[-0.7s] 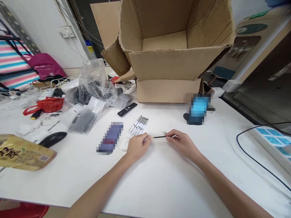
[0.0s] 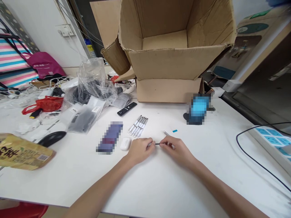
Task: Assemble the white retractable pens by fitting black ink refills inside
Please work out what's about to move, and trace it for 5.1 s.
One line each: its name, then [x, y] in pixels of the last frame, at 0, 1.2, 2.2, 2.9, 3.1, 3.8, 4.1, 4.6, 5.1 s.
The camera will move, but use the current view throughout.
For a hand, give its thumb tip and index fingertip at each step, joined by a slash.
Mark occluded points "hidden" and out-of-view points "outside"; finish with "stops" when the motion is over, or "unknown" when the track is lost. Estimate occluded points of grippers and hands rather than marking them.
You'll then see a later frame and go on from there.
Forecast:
white retractable pen: [149, 145] [148, 140] [155, 146] [157, 146] [158, 144] [161, 140] [160, 139] [169, 144] [167, 148]
grey pen grip tip: [166, 134] [164, 137] [160, 146] [161, 146] [162, 144] [167, 138] [166, 138] hidden hidden
left hand: [153, 142]/[150, 150] [152, 139]/[149, 147] [158, 148]/[158, 144] [158, 147]/[158, 145] [156, 144]/[157, 147] [156, 142]/[157, 142] [155, 141]/[156, 139] [155, 144]/[156, 142] [154, 142]/[155, 144]
right hand: [161, 144]/[161, 146] [165, 139]/[164, 137] [162, 142]/[170, 153] [163, 142]/[170, 153] [162, 143]/[165, 149] [170, 133]/[177, 144] [170, 133]/[170, 130] [158, 148]/[161, 148] [156, 158]/[162, 157]

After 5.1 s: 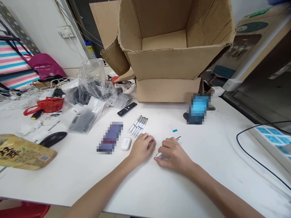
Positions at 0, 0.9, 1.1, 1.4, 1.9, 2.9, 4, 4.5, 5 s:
white retractable pen: [167, 148] [167, 149] [167, 149] [168, 148] [168, 148] [169, 145] [172, 133] stops
white earbud case: [126, 144] [126, 144] [126, 144] [126, 144] [126, 144] [120, 130] [96, 129] stops
left hand: [154, 142]/[155, 144] [154, 142]/[155, 144] [154, 142]/[155, 144] [154, 142]/[155, 144] [154, 143]/[155, 144] [120, 134]/[121, 134] outside outside unknown
right hand: [156, 158]/[162, 157] [158, 161]/[163, 160] [157, 161]/[163, 160] [158, 159]/[163, 158] [159, 159]/[160, 155] [158, 155]/[159, 149] [158, 133]/[161, 133] stops

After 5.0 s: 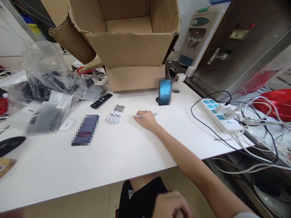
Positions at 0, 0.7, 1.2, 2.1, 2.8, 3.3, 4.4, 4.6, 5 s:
white retractable pen: [145, 115] [143, 118] [138, 124] hidden hidden hidden hidden hidden hidden
bunch of white pens: [115, 114] [115, 114] [131, 118] [134, 120] [133, 119] [133, 119] [133, 118] stops
right hand: [134, 117]/[137, 118] [133, 122]/[135, 118] [130, 129]/[129, 129] [138, 124]/[135, 114] [142, 109]/[140, 106] [140, 110]/[139, 107] [139, 119]/[136, 115] [140, 116]/[137, 115] [137, 120]/[135, 119]

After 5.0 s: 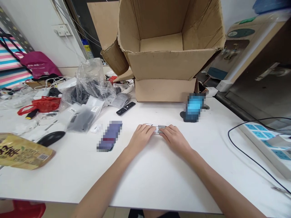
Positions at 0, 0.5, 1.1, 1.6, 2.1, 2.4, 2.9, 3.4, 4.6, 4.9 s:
white retractable pen: hidden hidden hidden hidden [156, 134] [156, 133] [154, 132] [148, 132] [150, 135] [147, 132]
grey pen grip tip: hidden hidden hidden hidden [163, 133] [164, 133] [165, 130] [176, 126] hidden hidden
left hand: [154, 133]/[156, 130] [156, 134]/[157, 134] [156, 135]/[155, 137] [155, 135]/[154, 136] [154, 135]/[153, 136] [153, 134]/[153, 136] [152, 134]/[150, 137] [148, 131]/[148, 137] [153, 134]/[149, 138] [149, 129]/[146, 138]
right hand: [161, 135]/[158, 133] [162, 136]/[160, 138] [163, 135]/[159, 135] [161, 135]/[160, 129] [163, 134]/[162, 124] [162, 136]/[161, 124] [167, 131]/[163, 128] [175, 127]/[175, 127] [163, 130]/[163, 135] [165, 129]/[165, 131]

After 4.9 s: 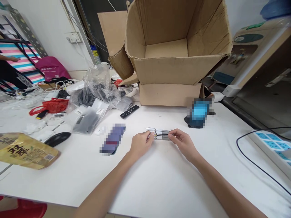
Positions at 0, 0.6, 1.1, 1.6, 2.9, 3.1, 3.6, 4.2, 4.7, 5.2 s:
right hand: [169, 134]/[169, 136] [168, 136]/[168, 138] [168, 136]/[168, 139] [168, 136]/[169, 141] [168, 135]/[170, 140] [170, 133]/[172, 144] [169, 133]/[172, 144] stops

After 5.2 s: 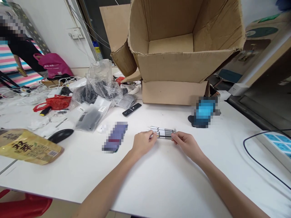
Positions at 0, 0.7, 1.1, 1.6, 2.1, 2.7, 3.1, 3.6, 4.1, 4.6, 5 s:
white retractable pen: [153, 136] [152, 135] [151, 134] [151, 134] [151, 134] [156, 139] [154, 137] [155, 139] [154, 137] [153, 136] [160, 139]
grey pen grip tip: hidden hidden hidden hidden hidden hidden [177, 132] [181, 132] [175, 131] [173, 132] [169, 138]
left hand: [155, 133]/[152, 141] [154, 133]/[152, 140] [153, 131]/[150, 139] [153, 131]/[150, 139] [154, 132]/[151, 139] [158, 137]/[155, 146] [156, 135]/[153, 144] [158, 137]/[154, 145] [155, 134]/[152, 142] [155, 134]/[152, 141] [163, 141]/[159, 141]
right hand: [172, 134]/[173, 142] [172, 134]/[172, 140] [172, 135]/[172, 140] [172, 135]/[172, 140] [172, 134]/[172, 142] [172, 136]/[168, 137] [180, 133]/[181, 129] [180, 133]/[182, 133] [177, 132]/[178, 131] [176, 133]/[175, 132] [169, 139]/[167, 138]

